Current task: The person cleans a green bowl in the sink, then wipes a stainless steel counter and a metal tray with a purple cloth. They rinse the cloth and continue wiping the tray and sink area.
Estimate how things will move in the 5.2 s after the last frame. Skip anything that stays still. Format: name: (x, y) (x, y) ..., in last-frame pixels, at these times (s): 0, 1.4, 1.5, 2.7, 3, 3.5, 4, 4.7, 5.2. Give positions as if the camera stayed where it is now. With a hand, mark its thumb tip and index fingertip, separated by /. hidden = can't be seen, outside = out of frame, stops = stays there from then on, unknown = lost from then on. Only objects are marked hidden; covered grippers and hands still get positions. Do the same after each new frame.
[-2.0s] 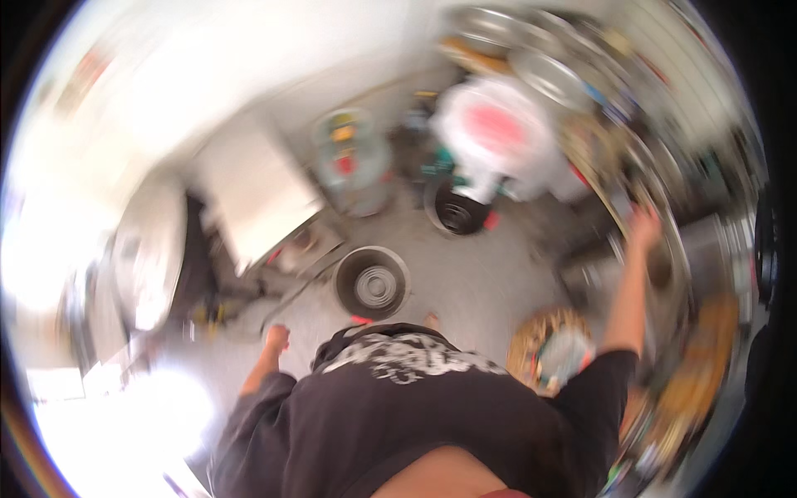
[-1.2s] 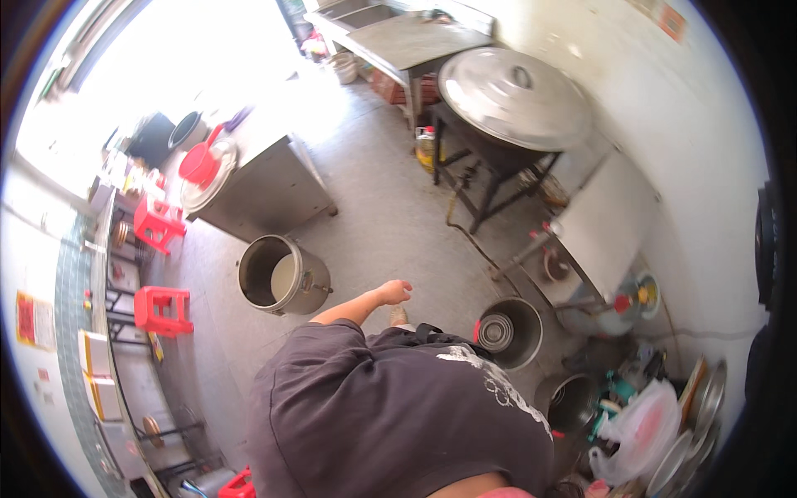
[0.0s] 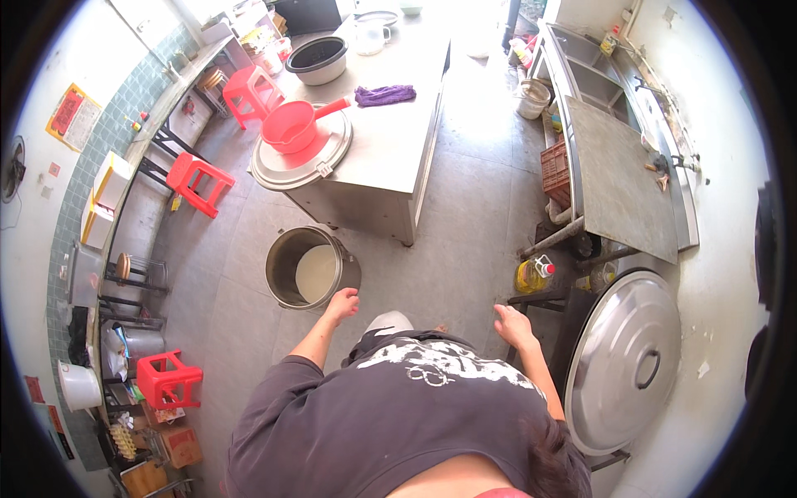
green square bowl: (410, 9) (410, 9) (410, 9) (403, 11) (392, 17) (543, 29) (618, 85) (623, 95) (623, 94)
left hand: (356, 300)/(356, 292) (461, 103)/(459, 101) (461, 103)/(459, 100) (404, 13)/(406, 22) (392, 20)/(393, 22) (530, 27)/(536, 29) (613, 85)/(611, 93) (619, 97)/(621, 105) (613, 91)/(619, 96)
right hand: (497, 322)/(497, 307) (531, 131)/(527, 125) (531, 128)/(526, 122) (539, 98)/(539, 99) (556, 96)/(555, 97) (629, 86)/(644, 90) (637, 93)/(644, 88) (632, 110)/(636, 113) (596, 131)/(602, 132)

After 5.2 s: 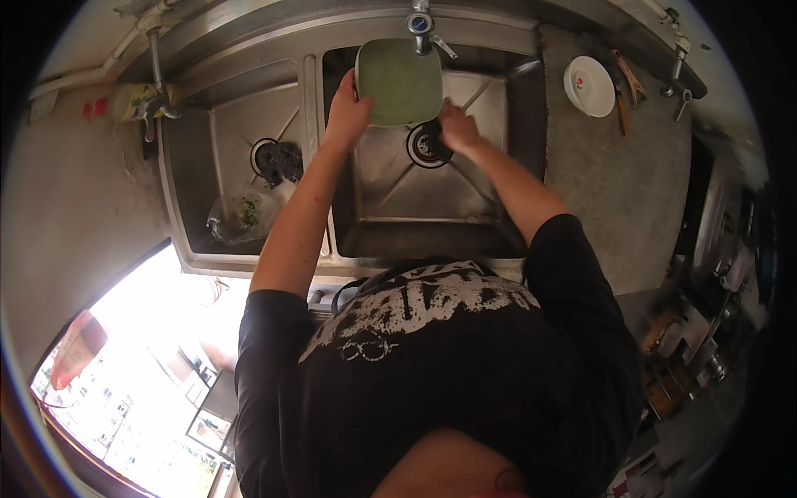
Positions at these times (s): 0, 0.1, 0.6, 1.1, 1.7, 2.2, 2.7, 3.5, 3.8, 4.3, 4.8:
green square bowl: (398, 82) (408, 75) (413, 83) (397, 78) (410, 73) (414, 113) (298, 161) (364, 128) (382, 142) (388, 119) (394, 143)
dark scouring pad: (435, 133) (429, 133) (443, 96) (392, 98) (376, 102) (406, 69) (411, 87) (423, 129) (408, 84) (431, 71) hidden
left hand: (368, 98)/(360, 70) (365, 95)/(355, 63) (370, 104)/(358, 80) (359, 96)/(349, 77) (368, 101)/(344, 75) (378, 112)/(363, 85) (382, 94)/(363, 81) (385, 130)/(387, 114) (384, 153)/(388, 136) (364, 113)/(362, 94) (407, 140)/(420, 142)
right hand: (445, 130)/(435, 106) (436, 145)/(425, 126) (444, 105)/(439, 83) (406, 122)/(395, 112) (387, 133)/(378, 118) (438, 94)/(413, 76) (405, 108)/(381, 90) (421, 118)/(404, 100) (398, 90)/(388, 84) (419, 86)/(410, 72) (383, 100)/(375, 92)

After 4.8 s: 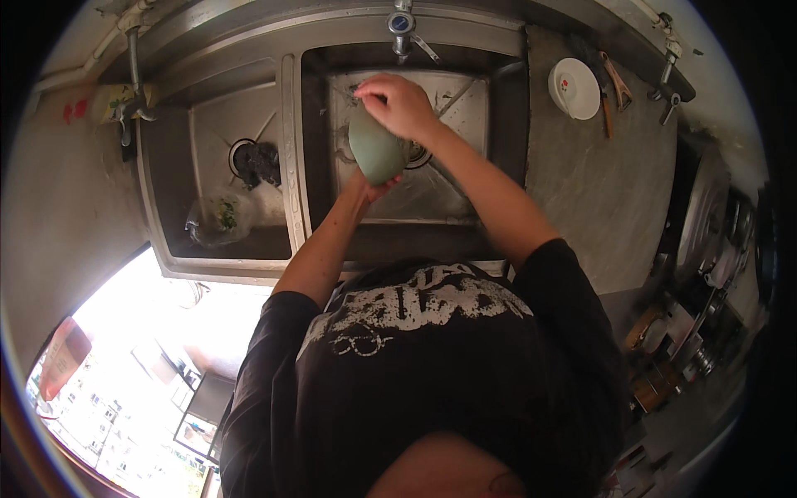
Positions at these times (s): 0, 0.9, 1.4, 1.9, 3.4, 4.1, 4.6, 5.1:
green square bowl: (377, 143) (410, 88) (422, 91) (592, 64) hidden hidden (605, 158) (605, 158)
purple cloth: hidden hidden hidden hidden (491, 451) (432, 442) (291, 452) (322, 348)
chrome faucet lever: (425, 47) (425, 47) (425, 47) (416, 23) hidden hidden (365, 132) (365, 132)
left hand: (389, 139)/(402, 141) (397, 103)/(404, 98) (392, 103)/(388, 86) (452, 28)/(392, 12) (386, 420)/(381, 425) (437, 421)/(437, 415) (289, 396)/(287, 382) (312, 340)/(309, 311)
right hand: (366, 98)/(358, 91) (426, 75)/(425, 65) (456, 110)/(456, 68) (596, 99)/(602, 88) (221, 357)/(213, 359) (279, 398)/(274, 399) (346, 319)/(333, 312) (322, 262)/(303, 250)

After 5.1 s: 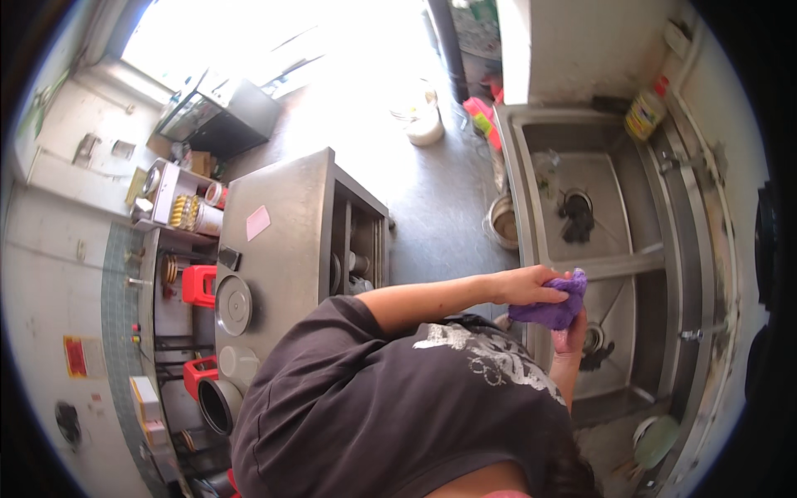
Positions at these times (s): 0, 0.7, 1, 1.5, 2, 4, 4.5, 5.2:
purple cloth: (554, 303) (380, 157) (371, 132) (345, 50) (329, 41) (311, 17) (299, 31) (251, 49)
left hand: (562, 294)/(567, 288) (387, 146)/(395, 133) (401, 136)/(410, 122) (335, 113)/(334, 111) (320, 97)/(319, 97) (271, 46)/(272, 47) (259, 65)/(256, 71) (245, 74)/(247, 79)
right hand: (580, 295)/(572, 275) (432, 157)/(430, 154) (424, 120)/(411, 128) (366, 42)/(353, 56) (340, 38)/(337, 45) (318, 26)/(318, 22) (304, 39)/(307, 32) (257, 58)/(258, 54)

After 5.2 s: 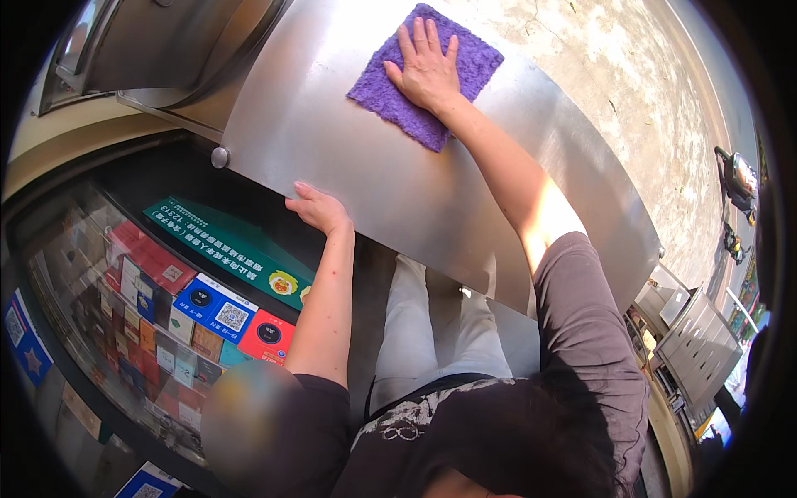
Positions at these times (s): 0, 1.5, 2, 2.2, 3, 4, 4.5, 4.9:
purple cloth: (423, 76) (311, 109) (614, 210) (640, 258) (487, 230) (591, 172) (654, 224) (679, 279)
stainless steel table with round corner caps: (442, 156) (442, 156) (442, 156) (442, 156) (442, 156) (438, 140) (484, 131) (538, 166)
left hand: (296, 186)/(294, 194) (292, 187)/(292, 199) (263, 179)/(268, 190) (253, 173)/(260, 184) (272, 174)/(272, 189) (337, 236)/(348, 216) (411, 336)/(419, 303) (470, 404)/(484, 364)
right hand: (387, 67)/(402, 30) (290, 127)/(273, 100) (610, 201)/(609, 209) (644, 245)/(652, 241) (462, 240)/(467, 209) (606, 154)/(600, 159) (667, 210)/(658, 207) (691, 270)/(682, 269)

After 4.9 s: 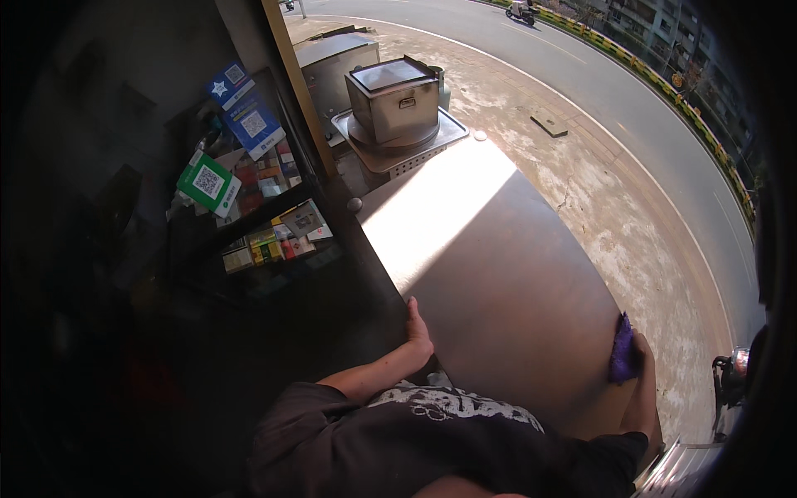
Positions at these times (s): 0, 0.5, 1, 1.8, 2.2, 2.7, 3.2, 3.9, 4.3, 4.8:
purple cloth: (624, 350) (635, 401) (617, 394) (419, 353) (293, 369) (235, 369) (205, 381) (212, 339) (279, 393) (247, 411)
stainless steel table with round corner caps: (511, 299) (529, 330) (488, 355) (317, 378) (272, 394) (250, 404) (248, 420) (242, 399) (228, 396) (218, 390)
left hand: (411, 298)/(429, 302) (419, 382)/(433, 383) (382, 458)/(396, 447) outside outside (200, 494)/(209, 487) (189, 494)/(200, 490) (157, 466)/(169, 467) (164, 468)/(168, 460) (179, 475)/(179, 466)
right hand: (632, 331)/(625, 342) (641, 381)/(629, 391) (618, 374)/(607, 382) (400, 341)/(414, 334) (281, 360)/(287, 355) (218, 360)/(231, 354) (190, 371)/(204, 369) (200, 332)/(211, 319) (265, 385)/(282, 378) (233, 400)/(246, 401)

